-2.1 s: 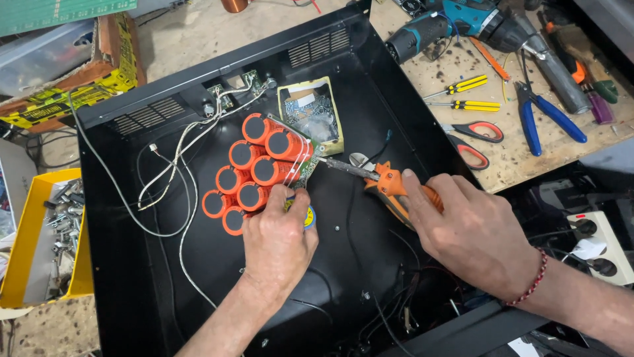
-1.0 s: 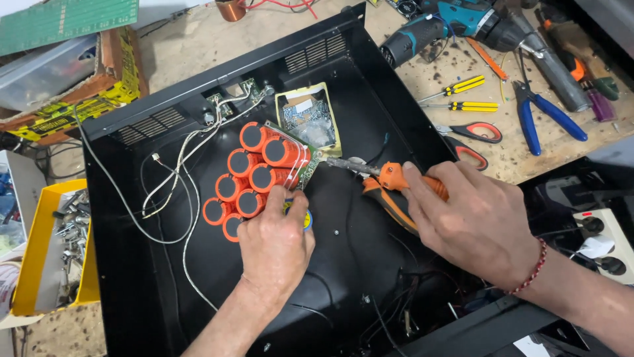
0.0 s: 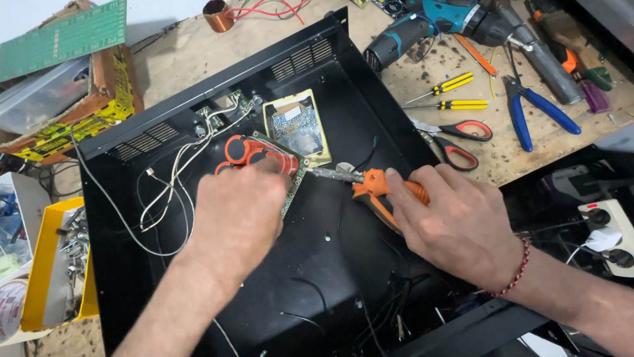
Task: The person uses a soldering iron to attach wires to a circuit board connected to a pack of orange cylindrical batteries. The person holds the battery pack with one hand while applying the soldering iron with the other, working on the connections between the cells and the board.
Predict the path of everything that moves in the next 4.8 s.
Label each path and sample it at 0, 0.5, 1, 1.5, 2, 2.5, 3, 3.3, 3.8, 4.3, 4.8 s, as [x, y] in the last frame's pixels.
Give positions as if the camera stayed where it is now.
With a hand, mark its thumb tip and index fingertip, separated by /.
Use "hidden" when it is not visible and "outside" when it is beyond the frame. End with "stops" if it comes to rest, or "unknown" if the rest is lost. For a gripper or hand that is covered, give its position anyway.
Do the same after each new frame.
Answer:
orange-handled soldering iron: [376, 181] [376, 183] [375, 183] [375, 182] [374, 183] [376, 179] [374, 182] [374, 182] [375, 183] [387, 133] [310, 131]
blue solder wire spool with yellow label: hidden hidden hidden hidden hidden hidden hidden hidden hidden [275, 234] [266, 250]
left hand: [262, 203]/[274, 197] [254, 182]/[273, 184] [266, 172]/[282, 174] [269, 173]/[291, 177] [267, 174]/[292, 171] [278, 170]/[299, 172] [281, 170]/[304, 172] [282, 170]/[304, 172] [282, 172]/[303, 176] [318, 200]/[318, 203] [308, 215]/[308, 221]
right hand: [393, 192]/[390, 176] [394, 195]/[390, 177] [391, 194]/[388, 176] [391, 193]/[388, 176] [390, 193]/[388, 175] [393, 190]/[390, 173] [387, 192]/[388, 174] [387, 193]/[388, 174] [391, 194]/[389, 174] [377, 183]/[391, 170] [306, 183]/[318, 194]

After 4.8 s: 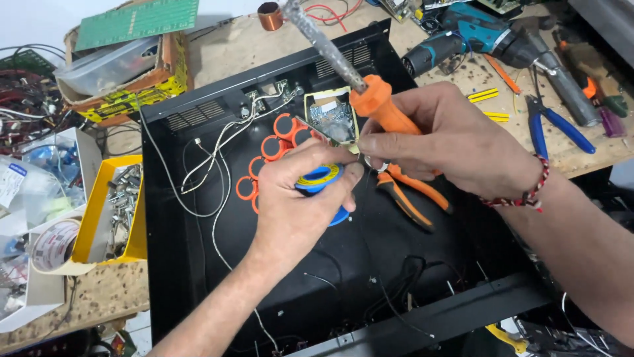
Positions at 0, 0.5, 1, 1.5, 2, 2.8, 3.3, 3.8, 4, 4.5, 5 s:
orange-handled soldering iron: [373, 98] [375, 99] [377, 125] [396, 188] [386, 190] [380, 190] stops
blue solder wire spool with yellow label: [323, 192] [288, 212] [270, 241] [274, 254] [272, 257] [274, 247] [274, 244] [273, 242] [273, 242] [281, 194] [282, 190]
left hand: [361, 168]/[362, 172] [290, 219]/[301, 179] [302, 232]/[301, 224] [273, 258]/[279, 231] [276, 259]/[287, 231] [280, 247]/[290, 224] [282, 245]/[289, 220] [281, 243]/[288, 221] [279, 244]/[287, 218] [270, 206]/[290, 193] [264, 203]/[293, 183]
right hand: [363, 141]/[370, 154] [361, 144]/[373, 155] [371, 158]/[394, 173] [425, 203]/[406, 177] [415, 202]/[397, 183] [414, 198]/[392, 181] [413, 197]/[392, 181] [415, 198]/[392, 180] [415, 197]/[393, 180] [413, 196]/[392, 180] [409, 193]/[394, 178]

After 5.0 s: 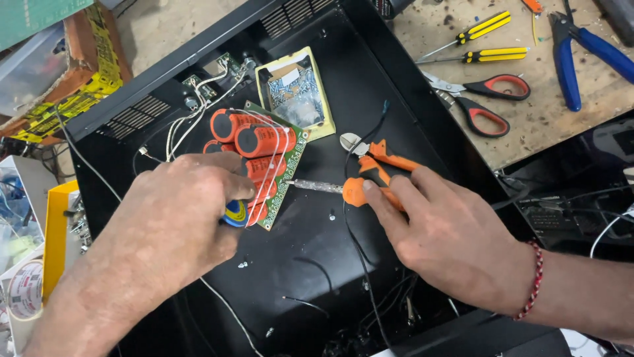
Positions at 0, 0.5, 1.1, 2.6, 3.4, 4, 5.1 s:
blue solder wire spool with yellow label: [235, 212] [236, 211] [236, 205] [243, 199] stops
left hand: [212, 236]/[248, 199] [214, 235]/[249, 198] [209, 226]/[234, 205] [233, 220]/[257, 188] [231, 219]/[260, 187] [220, 219]/[257, 182] [233, 219]/[259, 184]

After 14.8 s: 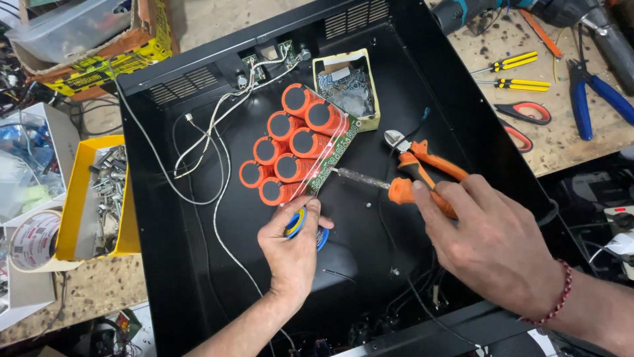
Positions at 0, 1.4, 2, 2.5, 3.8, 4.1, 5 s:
orange-handled soldering iron: [401, 190] [401, 190] [401, 188] [403, 185] [376, 209] stops
blue solder wire spool with yellow label: [304, 228] [304, 223] [307, 223] [308, 243] [280, 242] [282, 241] [286, 238]
left hand: [316, 201]/[320, 202] [317, 195]/[319, 194] [319, 196]/[320, 194] [328, 225]/[330, 224] [285, 243]/[288, 219] [279, 248]/[288, 218] [277, 246]/[291, 219]
right hand: [430, 200]/[418, 184] [429, 203]/[416, 183] [429, 205]/[415, 182] [432, 201]/[417, 183] [400, 225]/[390, 201] [402, 224]/[390, 201] [416, 215]/[394, 201]

